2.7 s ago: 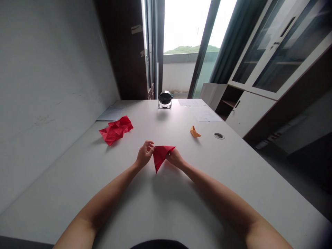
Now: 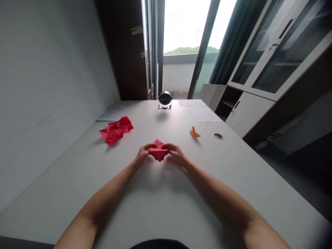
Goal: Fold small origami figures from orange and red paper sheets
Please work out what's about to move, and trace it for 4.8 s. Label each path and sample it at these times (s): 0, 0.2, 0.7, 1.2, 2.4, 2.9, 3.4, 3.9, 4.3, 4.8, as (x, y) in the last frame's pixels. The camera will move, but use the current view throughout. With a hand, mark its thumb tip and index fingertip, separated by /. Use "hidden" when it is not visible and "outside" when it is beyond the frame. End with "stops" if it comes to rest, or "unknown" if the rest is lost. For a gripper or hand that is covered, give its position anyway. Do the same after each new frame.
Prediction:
small folded red origami paper: (159, 151) (158, 150) (162, 150) (161, 147) (160, 146) (162, 152) (162, 154) (160, 161) (160, 163) (159, 159)
left hand: (155, 151)/(157, 146) (154, 150)/(155, 145) (155, 150)/(158, 146) (154, 147)/(155, 144) (152, 146)/(151, 146) (155, 149)/(156, 146) (156, 151)/(158, 149) (158, 152)/(158, 153) (159, 153)/(159, 154) (155, 149)/(155, 152)
right hand: (166, 151)/(163, 148) (164, 151)/(162, 149) (167, 146)/(166, 148) (167, 147)/(165, 146) (169, 146)/(167, 146) (166, 147)/(165, 151) (166, 148)/(164, 144) (162, 152)/(163, 156) (161, 155)/(162, 157) (163, 150)/(165, 154)

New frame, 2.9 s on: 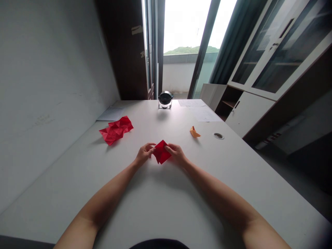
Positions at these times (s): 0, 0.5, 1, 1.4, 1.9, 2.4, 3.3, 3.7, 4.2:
small folded red origami paper: (162, 152) (162, 154) (160, 161) (160, 163) (159, 159) (160, 159) (164, 158) (162, 152) (159, 145)
left hand: (155, 149)/(156, 146) (156, 151)/(158, 149) (158, 151)/(159, 152) (159, 153)/(159, 154) (155, 149)/(155, 152) (158, 151)/(158, 153) (158, 152)/(159, 155) (156, 149)/(157, 151) (151, 145)/(153, 146)
right hand: (166, 147)/(165, 150) (166, 147)/(164, 144) (162, 152)/(164, 155) (161, 154)/(162, 157) (163, 150)/(165, 154) (164, 149)/(166, 154) (167, 146)/(168, 150) (168, 145)/(167, 149) (165, 150)/(162, 149)

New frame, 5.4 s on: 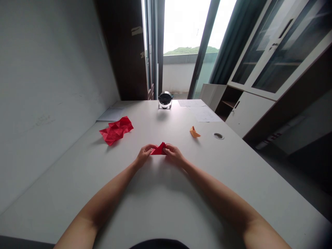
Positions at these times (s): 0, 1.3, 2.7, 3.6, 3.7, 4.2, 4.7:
small folded red origami paper: (160, 150) (157, 156) (157, 157) (158, 152) (158, 152) (160, 152) (161, 152)

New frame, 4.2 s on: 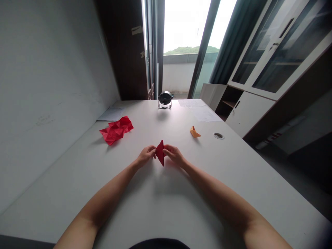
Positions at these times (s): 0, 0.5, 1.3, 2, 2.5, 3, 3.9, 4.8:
small folded red origami paper: (160, 152) (161, 152) (164, 154) (163, 157) stops
right hand: (163, 150)/(161, 150) (165, 149)/(160, 150) (165, 154)/(163, 152) (166, 156)/(163, 155) (167, 157)/(163, 156) (166, 155)/(163, 154) (163, 152)/(162, 153) (163, 153)/(161, 153)

